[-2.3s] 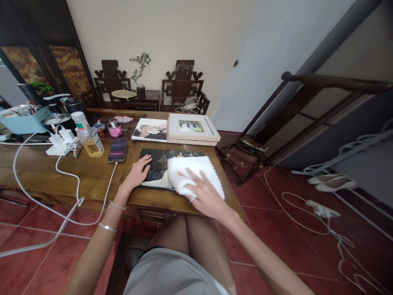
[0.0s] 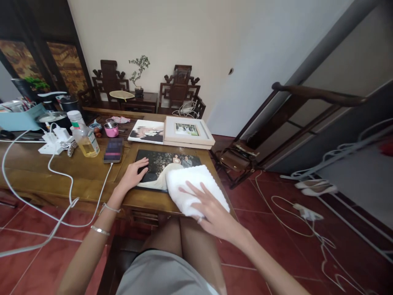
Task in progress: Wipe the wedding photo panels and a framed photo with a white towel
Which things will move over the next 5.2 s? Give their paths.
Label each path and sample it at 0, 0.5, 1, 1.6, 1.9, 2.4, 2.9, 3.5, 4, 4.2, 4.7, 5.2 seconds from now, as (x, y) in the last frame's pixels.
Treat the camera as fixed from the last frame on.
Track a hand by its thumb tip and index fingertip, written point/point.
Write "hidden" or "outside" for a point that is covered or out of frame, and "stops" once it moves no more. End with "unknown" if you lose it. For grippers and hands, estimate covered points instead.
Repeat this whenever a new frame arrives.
white towel: (194, 188) (194, 154) (194, 185) (193, 168) (192, 181) (187, 164) (181, 159) (181, 182) (172, 156) (174, 181) (190, 155) (162, 180)
left hand: (149, 168)/(151, 163) (149, 168)/(152, 163) (149, 168)/(152, 163) (149, 167)/(152, 163) (149, 167)/(152, 164) (149, 166)/(152, 163) (149, 167)/(151, 160) (147, 167)/(150, 159) (147, 167)/(149, 158) (147, 167)/(150, 159) (147, 167)/(150, 159) (142, 159)/(146, 153)
right hand: (198, 213)/(189, 215) (185, 160)/(181, 156) (195, 206)/(187, 207) (186, 183)/(179, 180) (191, 199)/(184, 199) (179, 178)/(174, 174) (173, 169)/(168, 164) (178, 204)/(170, 202) (160, 166)/(158, 162) (168, 200)/(161, 200) (177, 159)/(175, 156) (162, 200)/(154, 199)

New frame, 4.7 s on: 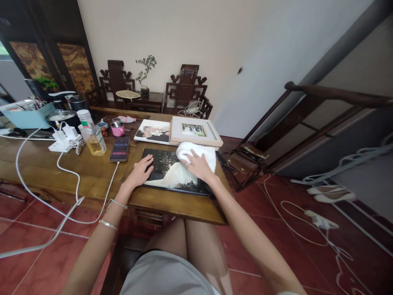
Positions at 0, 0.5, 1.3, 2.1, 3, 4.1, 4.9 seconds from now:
white towel: (197, 156) (168, 180) hidden (195, 187) (202, 186) (196, 178) (189, 184)
left hand: (153, 167)/(156, 159) (148, 159)/(153, 152) (154, 167)/(158, 163) stops
right hand: (183, 160)/(181, 156) (169, 201)/(160, 200) unknown

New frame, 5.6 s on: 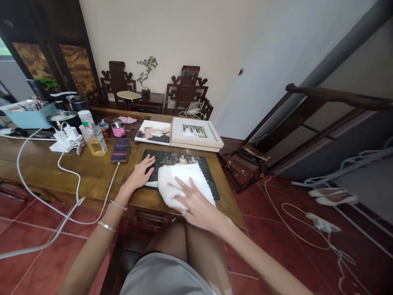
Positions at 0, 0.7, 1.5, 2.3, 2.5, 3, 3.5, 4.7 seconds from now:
white towel: (184, 185) (176, 161) (178, 163) (193, 157) (162, 151) (203, 156) (200, 187) (196, 162)
left hand: (154, 168)/(158, 160) (152, 167)/(157, 160) (149, 159)/(152, 154) (156, 169)/(159, 163) (156, 168)/(159, 163) stops
right hand: (180, 204)/(171, 202) (165, 173)/(160, 168) (165, 174)/(161, 170) (180, 158)/(177, 155) (151, 150)/(150, 147) (193, 161)/(190, 158) (200, 206)/(194, 206) (192, 170)/(187, 167)

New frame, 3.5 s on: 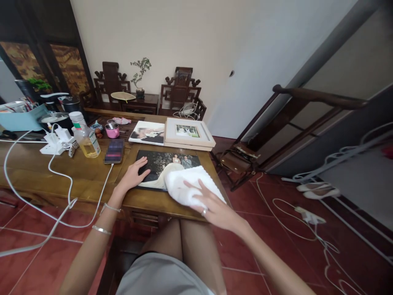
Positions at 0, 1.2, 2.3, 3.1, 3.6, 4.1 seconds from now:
white towel: (193, 186) (189, 161) (187, 154) (190, 166) (197, 180) (181, 155)
right hand: (192, 204)/(188, 205) (185, 170)/(180, 167) (189, 166)/(175, 161) (197, 181)/(179, 178) (207, 204)/(187, 199) (182, 167)/(169, 162)

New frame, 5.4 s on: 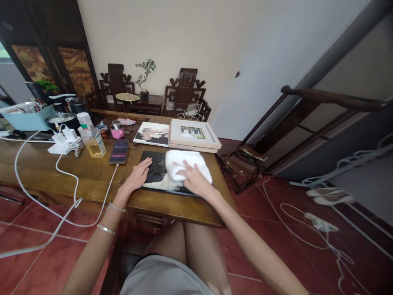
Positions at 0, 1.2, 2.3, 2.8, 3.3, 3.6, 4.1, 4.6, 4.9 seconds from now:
white towel: (187, 166) (161, 152) (192, 175) (202, 173) (203, 163) (202, 163) (201, 170) (190, 185) (193, 169)
right hand: (189, 181)/(174, 176) (159, 161)/(148, 156) (200, 195)/(182, 190) (207, 191)/(190, 185) (207, 178)/(193, 174) (206, 178)/(192, 173) (206, 186)/(191, 181) (190, 203)/(173, 195) (193, 182)/(179, 177)

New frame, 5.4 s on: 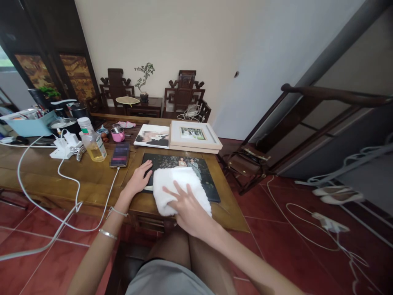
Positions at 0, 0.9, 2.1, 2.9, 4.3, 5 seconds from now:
white towel: (179, 190) (175, 188) (176, 156) (201, 172) (199, 168) (188, 181)
right hand: (184, 211)/(164, 205) (175, 209)/(159, 202) (170, 165)/(160, 160) (202, 189)/(188, 183) (203, 184)/(188, 178) (193, 202)/(176, 195)

